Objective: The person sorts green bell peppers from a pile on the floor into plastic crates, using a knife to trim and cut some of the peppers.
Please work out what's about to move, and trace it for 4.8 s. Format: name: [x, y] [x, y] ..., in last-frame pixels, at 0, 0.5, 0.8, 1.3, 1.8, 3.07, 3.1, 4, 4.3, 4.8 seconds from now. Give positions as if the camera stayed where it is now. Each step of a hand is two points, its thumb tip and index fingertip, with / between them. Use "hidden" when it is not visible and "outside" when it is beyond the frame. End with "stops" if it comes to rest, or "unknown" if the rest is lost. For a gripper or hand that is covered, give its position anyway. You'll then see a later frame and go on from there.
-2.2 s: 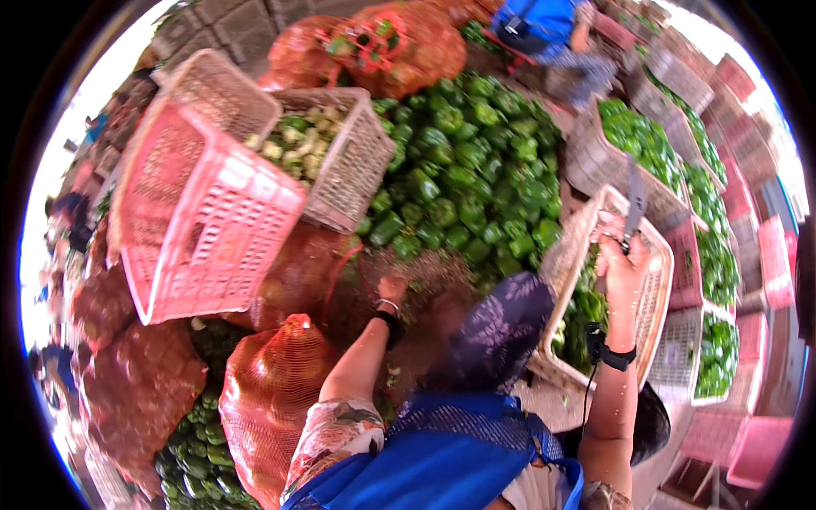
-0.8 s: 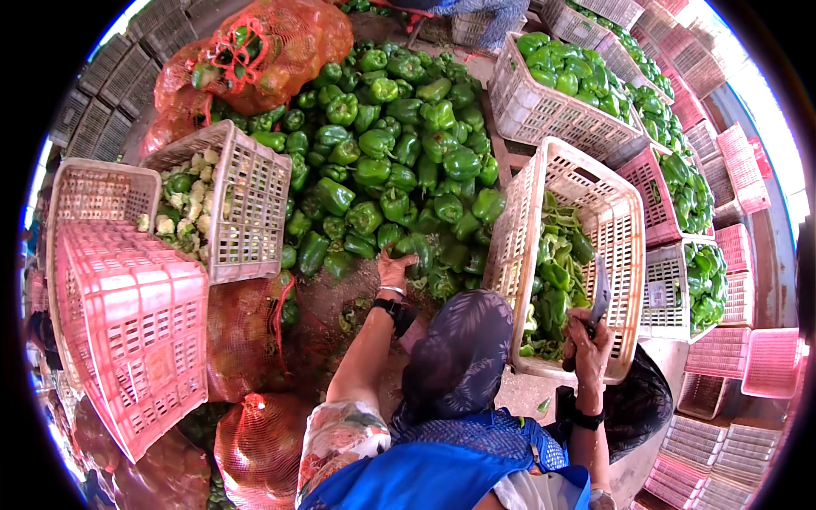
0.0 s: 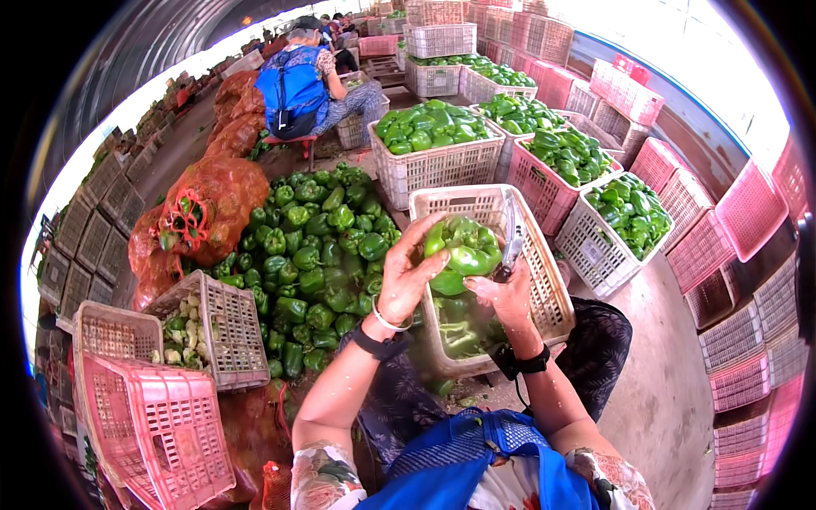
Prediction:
curved knife: [510, 235] [509, 243] [533, 252] [520, 246] hidden [550, 237] [550, 241] [343, 201] [473, 234] [503, 263]
green bell pepper: [460, 251] [468, 258] [413, 246] [478, 264] [486, 270] [454, 263] [456, 261] hidden hidden hidden
left hand: [451, 259]/[445, 218] [443, 241]/[446, 236] [403, 230]/[409, 228] [460, 243]/[484, 239] [495, 291]/[479, 251] [459, 275]/[453, 249] [460, 274]/[453, 248] [285, 303]/[282, 296] [306, 357]/[305, 356] [332, 319]/[325, 302]
right hand: [467, 281]/[479, 239] [473, 280]/[493, 243] [495, 271]/[510, 251] [497, 277]/[498, 251] [492, 284]/[496, 263] [530, 246]/[525, 248] [530, 246]/[524, 248] [338, 249]/[328, 225] [473, 262]/[466, 249] [495, 289]/[493, 283]

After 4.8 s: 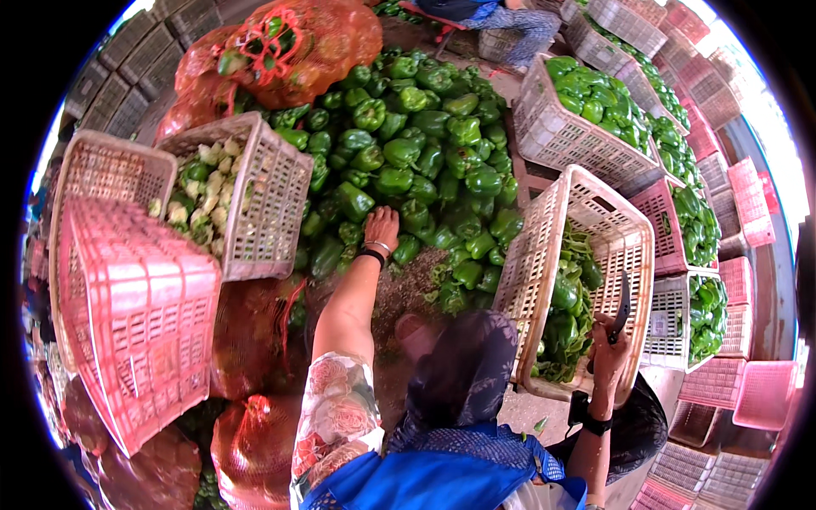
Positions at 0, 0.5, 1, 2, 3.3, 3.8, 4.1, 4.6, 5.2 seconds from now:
curved knife: [621, 307] [600, 302] [543, 293] [587, 287] [470, 223] [375, 25] [409, 222] [648, 267] [661, 321]
green bell pepper: hidden [397, 221] [539, 243] [581, 328] [379, 298] [327, 295] [357, 300] [577, 300] [616, 302]
left hand: [392, 231]/[393, 209] [393, 222]/[388, 224] [497, 221]/[517, 223] [548, 326]/[573, 313] [347, 341]/[357, 263] [298, 320]/[319, 283] [304, 310]/[349, 278] [575, 357]/[578, 260] [604, 337]/[610, 275]
right hand: [599, 326]/[599, 317] [575, 326]/[574, 312] [550, 322]/[560, 293] [599, 324]/[624, 298] [436, 301]/[452, 286] [347, 118]/[371, 91] [396, 320]/[399, 244] [607, 298]/[609, 267] [632, 337]/[645, 315]

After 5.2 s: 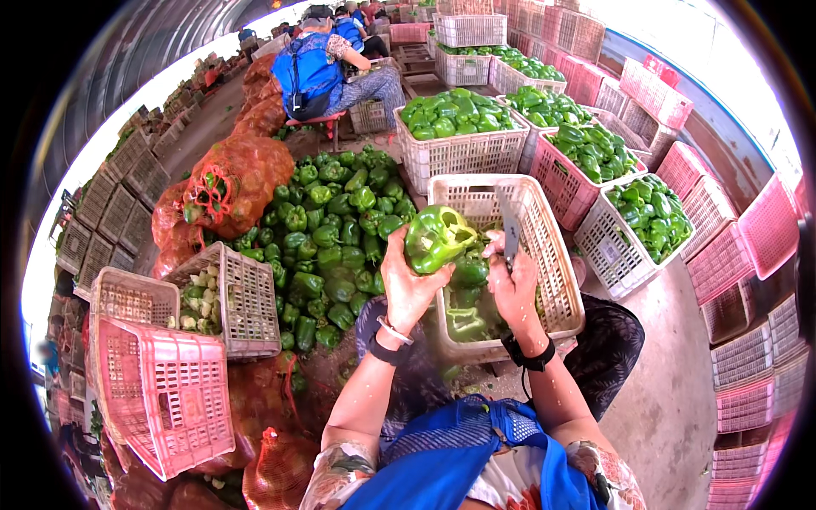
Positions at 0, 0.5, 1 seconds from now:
curved knife: [510, 229] [496, 229] [535, 220]
green bell pepper: [437, 238] [458, 251] [482, 250]
left hand: [449, 267]/[417, 225] [460, 275]/[439, 221] [462, 264]/[457, 231]
right hand: [489, 256]/[491, 235] [479, 254]/[484, 239] [517, 242]/[519, 248]

